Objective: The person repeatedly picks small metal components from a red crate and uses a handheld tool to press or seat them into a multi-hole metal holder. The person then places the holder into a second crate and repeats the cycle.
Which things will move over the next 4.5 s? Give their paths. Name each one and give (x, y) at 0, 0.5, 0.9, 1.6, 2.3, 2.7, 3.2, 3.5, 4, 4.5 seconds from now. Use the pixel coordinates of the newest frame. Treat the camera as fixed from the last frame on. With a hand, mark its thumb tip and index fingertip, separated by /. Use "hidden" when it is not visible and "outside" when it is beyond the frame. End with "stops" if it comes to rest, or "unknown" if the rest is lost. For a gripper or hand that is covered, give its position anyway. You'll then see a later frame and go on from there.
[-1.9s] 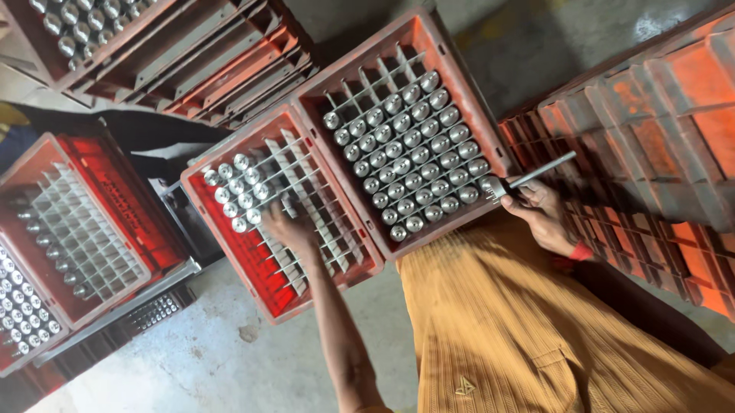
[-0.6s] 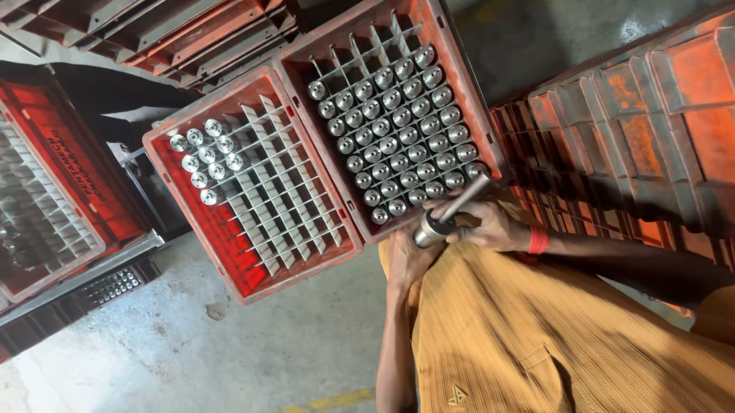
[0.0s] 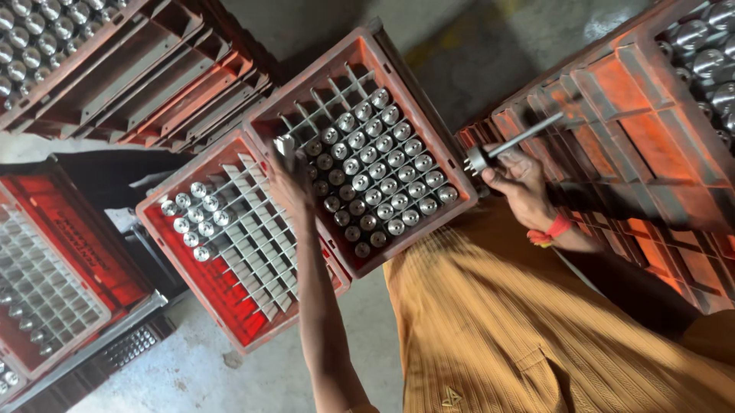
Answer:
metal tool with long rod handle: (505, 146) (487, 184) (459, 198) (409, 221) (499, 138) (478, 179) (463, 193) (440, 211) (419, 228) (489, 147)
shiny metal cylinder: (285, 147) (274, 126) stops
shiny metal cylinder: (201, 254) (201, 254) (204, 259) (385, 261) (310, 154) (303, 132) stops
shiny metal cylinder: (222, 217) (222, 217) (222, 217) (222, 217) (222, 217) (222, 217) (226, 217) (258, 265) (399, 254) (338, 181)
left hand: (296, 154)/(270, 135) (243, 225)/(221, 222) (221, 246)/(199, 252) (406, 250)/(391, 249) (322, 147)/(289, 136) (287, 172)/(279, 163) (242, 208)/(216, 209) (291, 238)/(287, 241) (423, 253)/(409, 239) (356, 179)/(327, 172)
right hand: (484, 175)/(485, 151) (470, 207)/(468, 189) (448, 225)/(444, 203) (411, 253)/(398, 228) (480, 168)/(480, 146) (466, 203)/(463, 183) (451, 221)/(450, 200) (432, 240)/(426, 217) (420, 253)/(409, 230) (471, 176)/(471, 156)

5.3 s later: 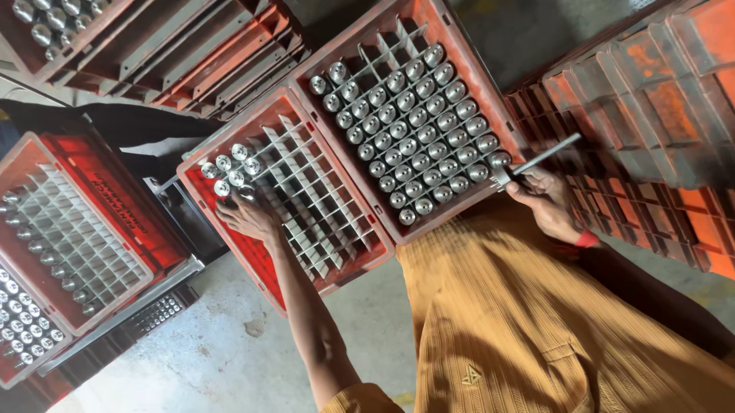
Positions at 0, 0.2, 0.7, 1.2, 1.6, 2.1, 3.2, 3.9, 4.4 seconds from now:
metal tool with long rod handle: (527, 165) (514, 173) (449, 182) (474, 186) (539, 118) (527, 151) (454, 195) (490, 175) (582, 98)
shiny metal cylinder: (246, 192) (246, 197) (395, 216) (460, 218) (367, 102) (366, 78) stops
shiny metal cylinder: (231, 202) (231, 202) (231, 202) (231, 202) (231, 202) (231, 202) (424, 233) (470, 214) (350, 73)
left hand: (252, 177)/(223, 179) (262, 190)/(234, 192) (414, 210)/(404, 212) (476, 225)/(465, 205) (372, 98)/(339, 81) (300, 172)/(284, 148) (445, 229)/(428, 222) (491, 224)/(476, 201) (352, 86)/(327, 61)
right hand: (507, 189)/(508, 174) (500, 200)/(498, 180) (445, 215)/(436, 189) (477, 216)/(461, 194) (516, 147)/(517, 125) (509, 177)/(506, 158) (453, 231)/(441, 203) (492, 208)/(478, 185) (551, 126)/(553, 106)

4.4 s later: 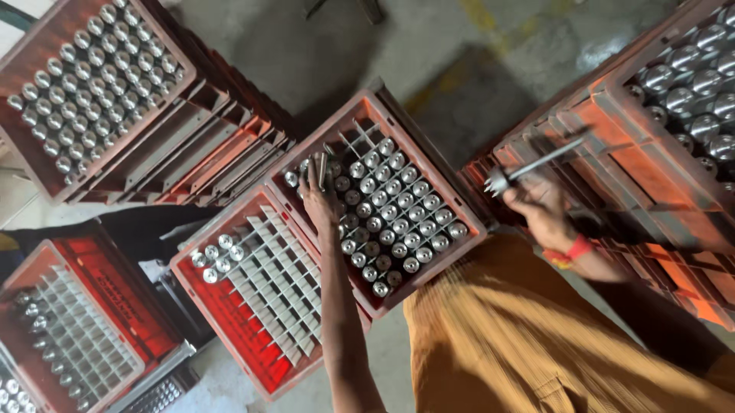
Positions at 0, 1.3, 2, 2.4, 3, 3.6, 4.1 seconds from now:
metal tool with long rod handle: (528, 168) (425, 249) (474, 192) (503, 200) (504, 225) (443, 238) (440, 266)
shiny metal cylinder: (237, 252) (384, 288) (392, 245) (343, 167) (347, 159) stops
shiny metal cylinder: (225, 241) (225, 241) (225, 241) (225, 241) (234, 239) (337, 284) (417, 300)
left hand: (329, 173)/(305, 155) (406, 279)/(392, 277) (407, 245)/(384, 235) (341, 183)/(347, 144) (251, 229)/(220, 230) (374, 263)/(367, 278) (448, 294)/(432, 269)
right hand: (507, 193)/(505, 176) (426, 282)/(414, 259) (462, 221)/(458, 200) (491, 224)/(488, 206) (493, 250)/(489, 235) (440, 269)/(432, 245) (443, 292)/(426, 272)

